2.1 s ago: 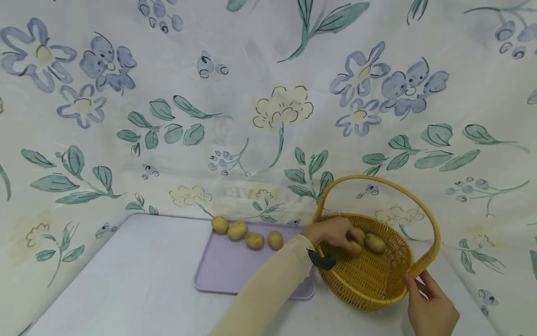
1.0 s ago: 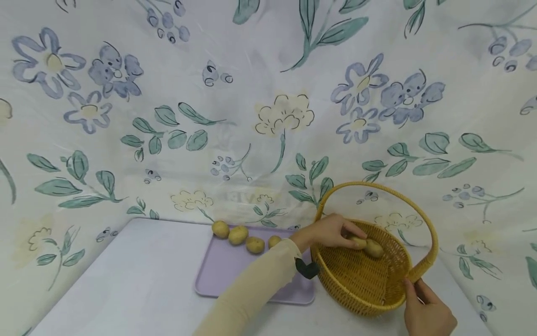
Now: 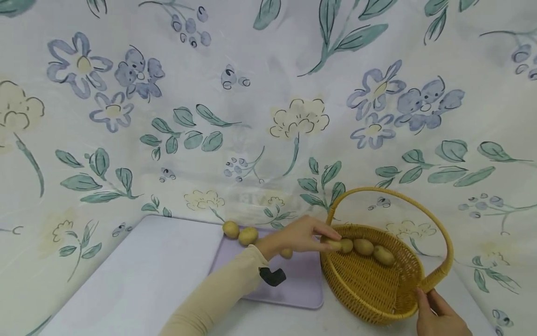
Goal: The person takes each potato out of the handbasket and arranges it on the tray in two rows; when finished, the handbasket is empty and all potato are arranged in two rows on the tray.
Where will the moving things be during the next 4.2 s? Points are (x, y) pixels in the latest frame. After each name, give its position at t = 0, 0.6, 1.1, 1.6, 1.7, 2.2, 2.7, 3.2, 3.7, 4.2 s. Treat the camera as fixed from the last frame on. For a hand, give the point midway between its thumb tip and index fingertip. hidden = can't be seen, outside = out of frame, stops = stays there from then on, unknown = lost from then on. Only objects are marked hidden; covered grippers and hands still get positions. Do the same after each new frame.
small yellow potato: (332, 245) (277, 243) (243, 241) (228, 246) stops
left hand: (330, 245) (278, 244) (241, 242) (228, 247) (227, 248) (226, 250) (228, 254) (230, 249) (259, 238) (303, 225)

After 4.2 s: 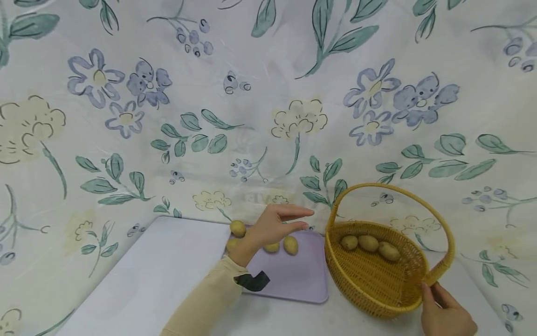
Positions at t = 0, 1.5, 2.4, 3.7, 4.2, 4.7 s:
oval yellow potato: (388, 251) (388, 251) (388, 251) (389, 255) (393, 249) (399, 241)
left hand: (305, 221) (397, 220) (394, 233) (385, 257) (392, 248) (395, 239)

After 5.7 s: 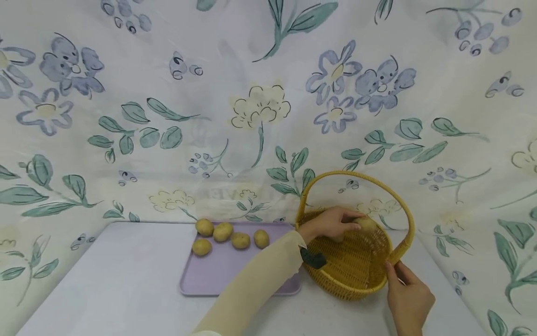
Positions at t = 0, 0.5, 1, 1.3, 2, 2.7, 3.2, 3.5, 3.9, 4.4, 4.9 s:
oval yellow potato: (366, 225) (356, 220) (341, 226) (327, 234) (286, 246) (238, 258) (224, 254) (222, 249) stops
left hand: (359, 221) (350, 218) (335, 223) (318, 231) (279, 244) (233, 257) (219, 255) (217, 250) (217, 249) (215, 250) (225, 244)

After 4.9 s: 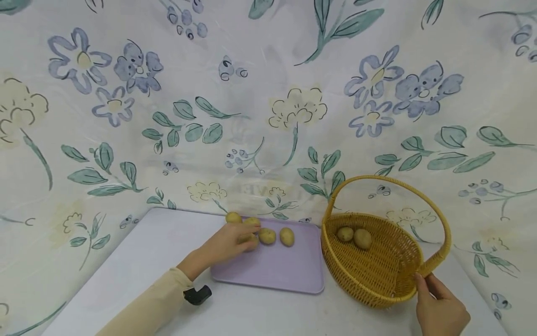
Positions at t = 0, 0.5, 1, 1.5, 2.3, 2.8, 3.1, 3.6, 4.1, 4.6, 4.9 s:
left hand: (254, 237) (296, 230) (342, 219) (369, 208) (379, 204) (378, 206) (374, 214) (369, 234) (367, 238) (365, 242) (366, 242)

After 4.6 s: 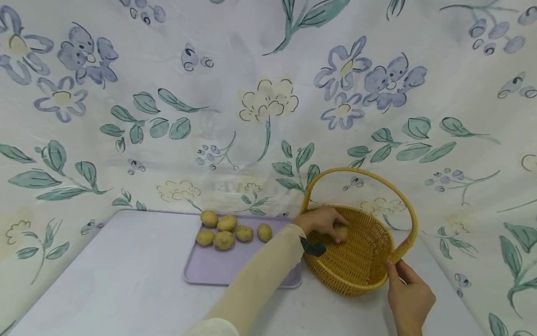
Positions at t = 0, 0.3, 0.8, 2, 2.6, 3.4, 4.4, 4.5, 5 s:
round yellow-brown potato: (340, 232) (342, 232) (345, 231) (341, 223) (319, 227) (267, 236) (243, 247) stops
left hand: (341, 234) (342, 234) (346, 232) (339, 224) (318, 227) (268, 236) (243, 246) stops

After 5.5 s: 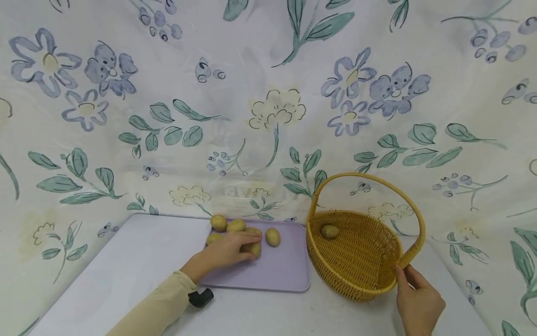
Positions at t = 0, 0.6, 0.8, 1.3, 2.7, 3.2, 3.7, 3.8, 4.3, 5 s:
left hand: (253, 248) (281, 214) (295, 206) (331, 203) (354, 199) (351, 221) (348, 227) (348, 226) (341, 226) (345, 230)

